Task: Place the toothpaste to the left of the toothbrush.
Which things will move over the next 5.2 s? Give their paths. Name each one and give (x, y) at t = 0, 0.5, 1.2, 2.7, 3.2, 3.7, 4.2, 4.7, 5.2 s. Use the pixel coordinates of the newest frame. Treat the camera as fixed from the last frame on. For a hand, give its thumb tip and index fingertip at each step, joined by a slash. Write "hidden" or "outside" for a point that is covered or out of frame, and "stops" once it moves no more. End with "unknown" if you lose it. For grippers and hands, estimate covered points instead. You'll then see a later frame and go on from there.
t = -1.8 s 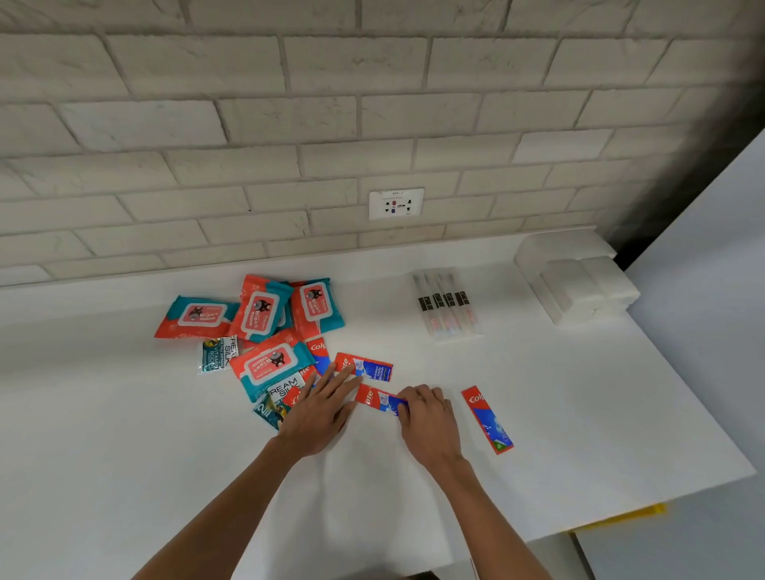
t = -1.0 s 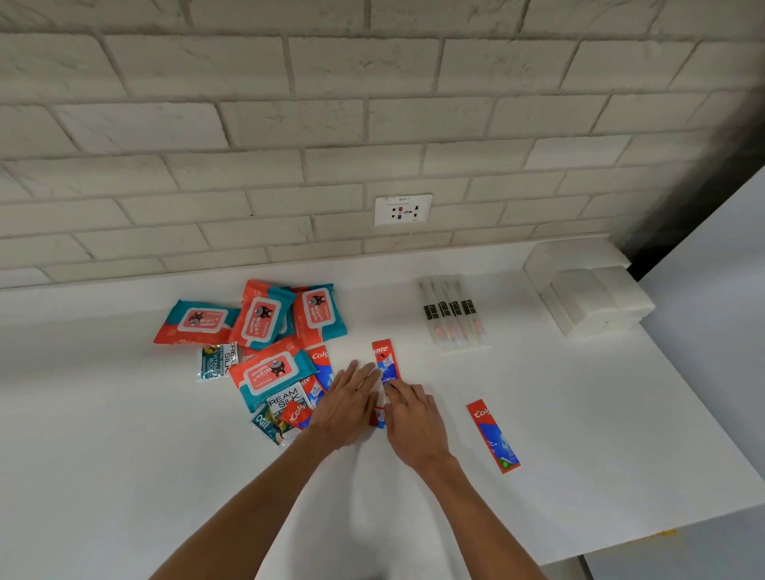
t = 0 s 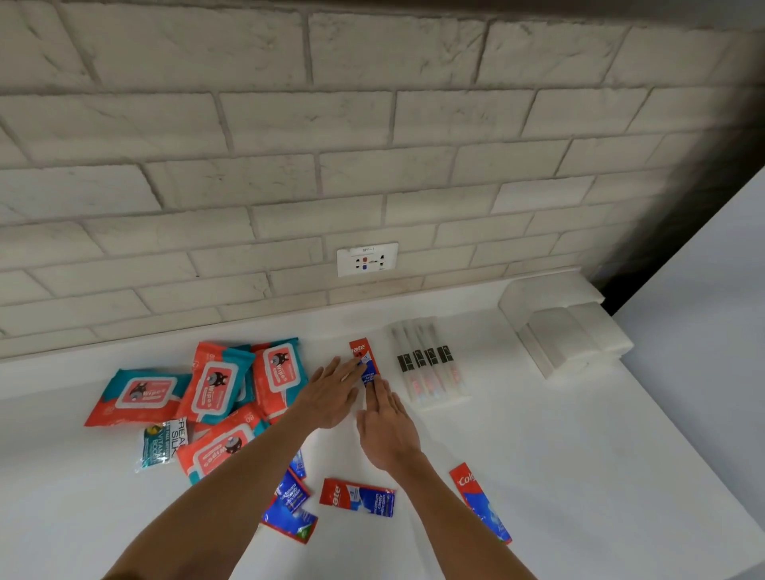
red and blue toothpaste sachet: (357, 497) (357, 497) (357, 497) (359, 493) (363, 446) (371, 369) (370, 349) stops
left hand: (355, 388)/(360, 362) (356, 379)/(361, 354) (359, 376)/(365, 353) (352, 520)/(352, 501) (349, 428)/(346, 426) (368, 378)/(361, 377) (374, 371)/(364, 360) (368, 362)/(361, 358) (368, 360)/(360, 351)
right hand: (361, 409)/(373, 377) (355, 397)/(372, 366) (359, 394)/(376, 365) (383, 513)/(393, 507) (375, 471)/(385, 467) (385, 390)/(391, 385) (385, 375)/(379, 368) (385, 378)/(376, 383) (379, 371)/(378, 364)

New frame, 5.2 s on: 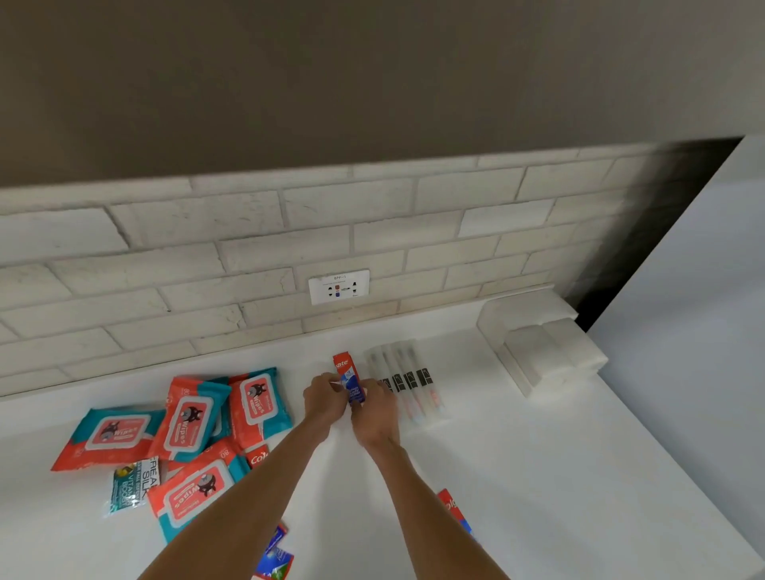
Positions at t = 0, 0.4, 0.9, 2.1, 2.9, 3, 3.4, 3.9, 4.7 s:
red and blue toothpaste sachet: (453, 508) (453, 508) (452, 516) (345, 490) (328, 396) (328, 391) (331, 384) (332, 381) (328, 376)
left hand: (346, 387)/(338, 377) (353, 450)/(359, 441) (374, 530)/(382, 524) (342, 537)/(336, 490) (330, 423)/(322, 400) (332, 416)/(324, 395) (335, 409)/(326, 391) (337, 407)/(328, 387) (272, 485)/(277, 474)
right hand: (356, 397)/(355, 390) (383, 450)/(389, 431) (465, 548)/(481, 517) (377, 549)/(375, 519) (360, 513)/(368, 469) stops

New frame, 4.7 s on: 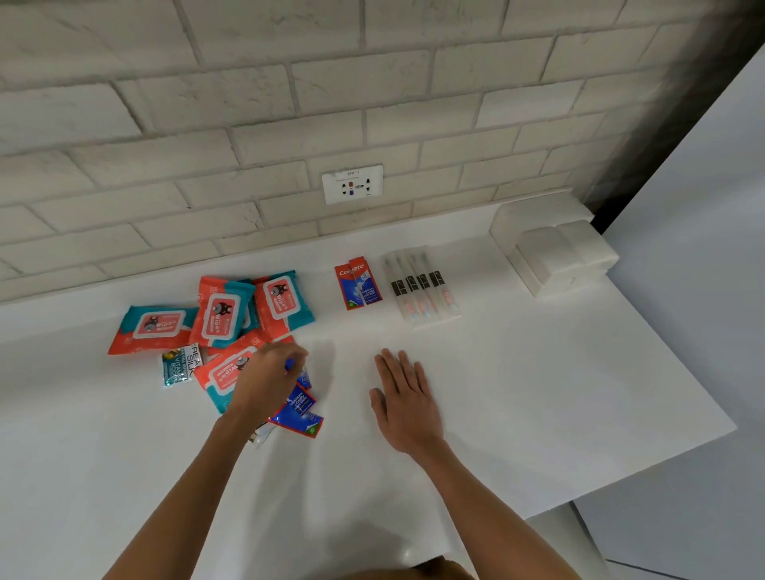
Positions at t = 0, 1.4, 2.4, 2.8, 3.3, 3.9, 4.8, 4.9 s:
red and blue toothpaste sachet: (300, 399) (324, 371) (362, 282) stops
red and blue toothpaste sachet: (295, 421) (295, 421) (295, 421) (295, 421) (295, 421) (295, 421) (295, 421) (292, 441)
left hand: (301, 362)/(304, 354) (322, 400)/(321, 393) (360, 300)/(356, 295) (363, 298)/(354, 294) (364, 295)/(349, 288) (362, 289)/(347, 283) (301, 398)/(304, 396) (288, 417)/(292, 410)
right hand: (378, 389)/(385, 356) (345, 395)/(339, 393) (381, 384)/(379, 356) (381, 383)/(378, 355) (379, 383)/(378, 355) (380, 383)/(378, 355) (324, 429)/(329, 414) (309, 442)/(320, 423)

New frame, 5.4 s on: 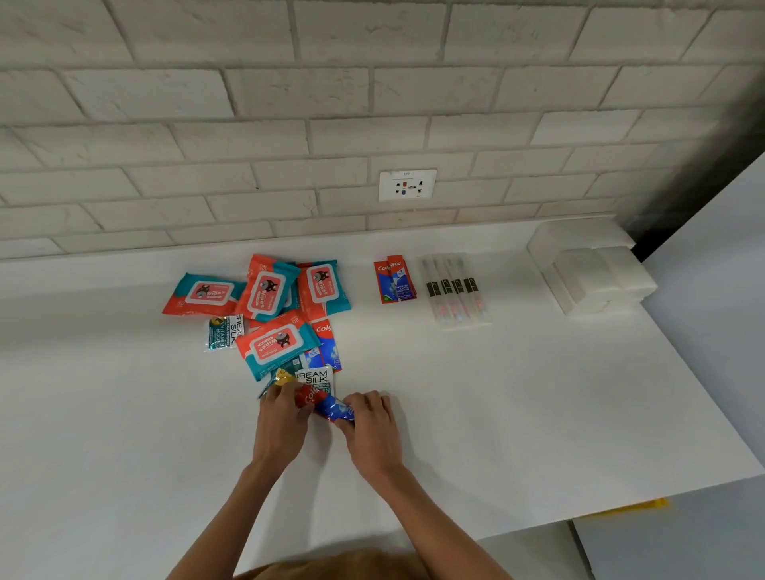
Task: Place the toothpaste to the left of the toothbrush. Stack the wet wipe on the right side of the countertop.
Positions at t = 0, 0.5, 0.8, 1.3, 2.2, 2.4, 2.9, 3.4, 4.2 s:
red and blue toothpaste sachet: (325, 404) (342, 391) (353, 361) (366, 318) (383, 282) stops
left hand: (312, 405)/(304, 388) (325, 371)/(323, 372) (347, 363)/(342, 363) (362, 335)/(359, 334) (378, 294)/(374, 294) (379, 293)/(372, 292) (379, 294)/(370, 291) (369, 300)/(369, 296) (287, 386)/(286, 380)
right hand: (336, 421)/(347, 401) (360, 404)/(365, 403) (369, 381)/(370, 380) (394, 373)/(395, 359) (400, 375)/(400, 349) (401, 374)/(400, 348) (400, 373)/(399, 348) (399, 376)/(400, 351) (395, 389)/(399, 360)

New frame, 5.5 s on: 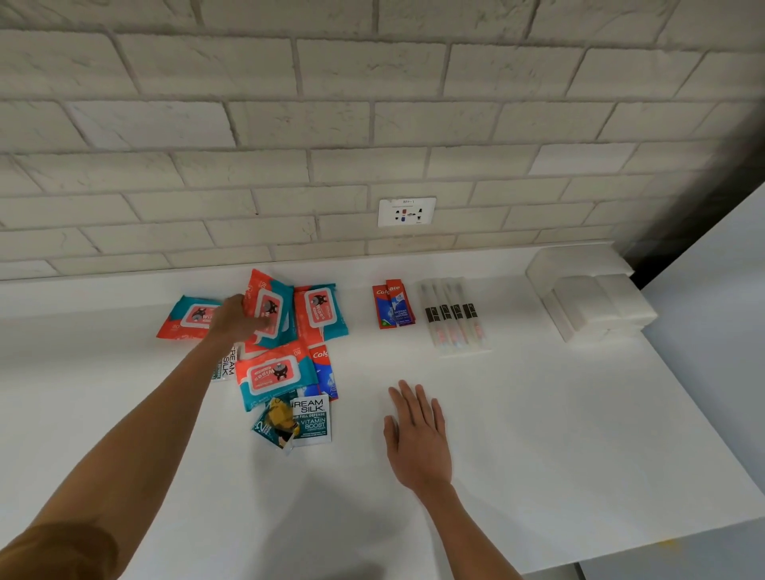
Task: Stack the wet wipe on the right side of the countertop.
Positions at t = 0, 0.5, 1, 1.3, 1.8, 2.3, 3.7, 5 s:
orange and teal wet wipes pack: (268, 311) (315, 345) (389, 423) (432, 429) (528, 423) (555, 427) (520, 316) (504, 292)
left hand: (273, 322)/(255, 310) (313, 339)/(302, 326) (380, 405)/(379, 413) (416, 411)/(422, 423) (522, 422)/(492, 393) (550, 402)/(548, 385) (524, 395)/(514, 367) (525, 395)/(515, 366)
right hand: (393, 416)/(396, 387) (382, 394)/(374, 390) (397, 405)/(408, 401) (447, 413)/(456, 412) (545, 425)/(570, 418) (591, 435)/(604, 430) (517, 349)/(528, 318) (499, 324)/(513, 292)

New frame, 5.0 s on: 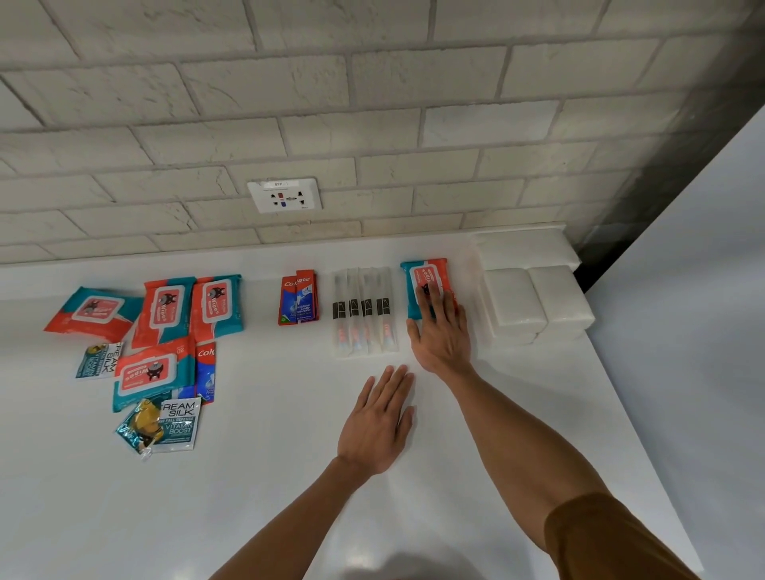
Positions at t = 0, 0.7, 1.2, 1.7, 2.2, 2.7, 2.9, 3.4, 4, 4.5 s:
orange and teal wet wipes pack: (153, 373) (153, 373) (153, 373) (154, 372) (149, 357) (207, 373) (279, 383) (385, 352) (428, 293) (428, 281)
left hand: (410, 408)/(408, 374) (330, 426)/(331, 401) (178, 409)/(175, 392) (151, 371)/(119, 366) (132, 358)/(123, 352) (178, 366)/(187, 346) (246, 386)/(255, 361) (366, 338)/(357, 334) (423, 308)/(415, 293) (420, 287)/(402, 267)
right hand: (411, 323)/(428, 287) (396, 397)/(427, 369) (314, 435)/(350, 406) (295, 445)/(331, 413) (293, 443)/(330, 411) (312, 424)/(325, 410) (329, 383)/(309, 385) (405, 358)/(410, 363) (462, 293)/(452, 289) (452, 276)/(440, 275)

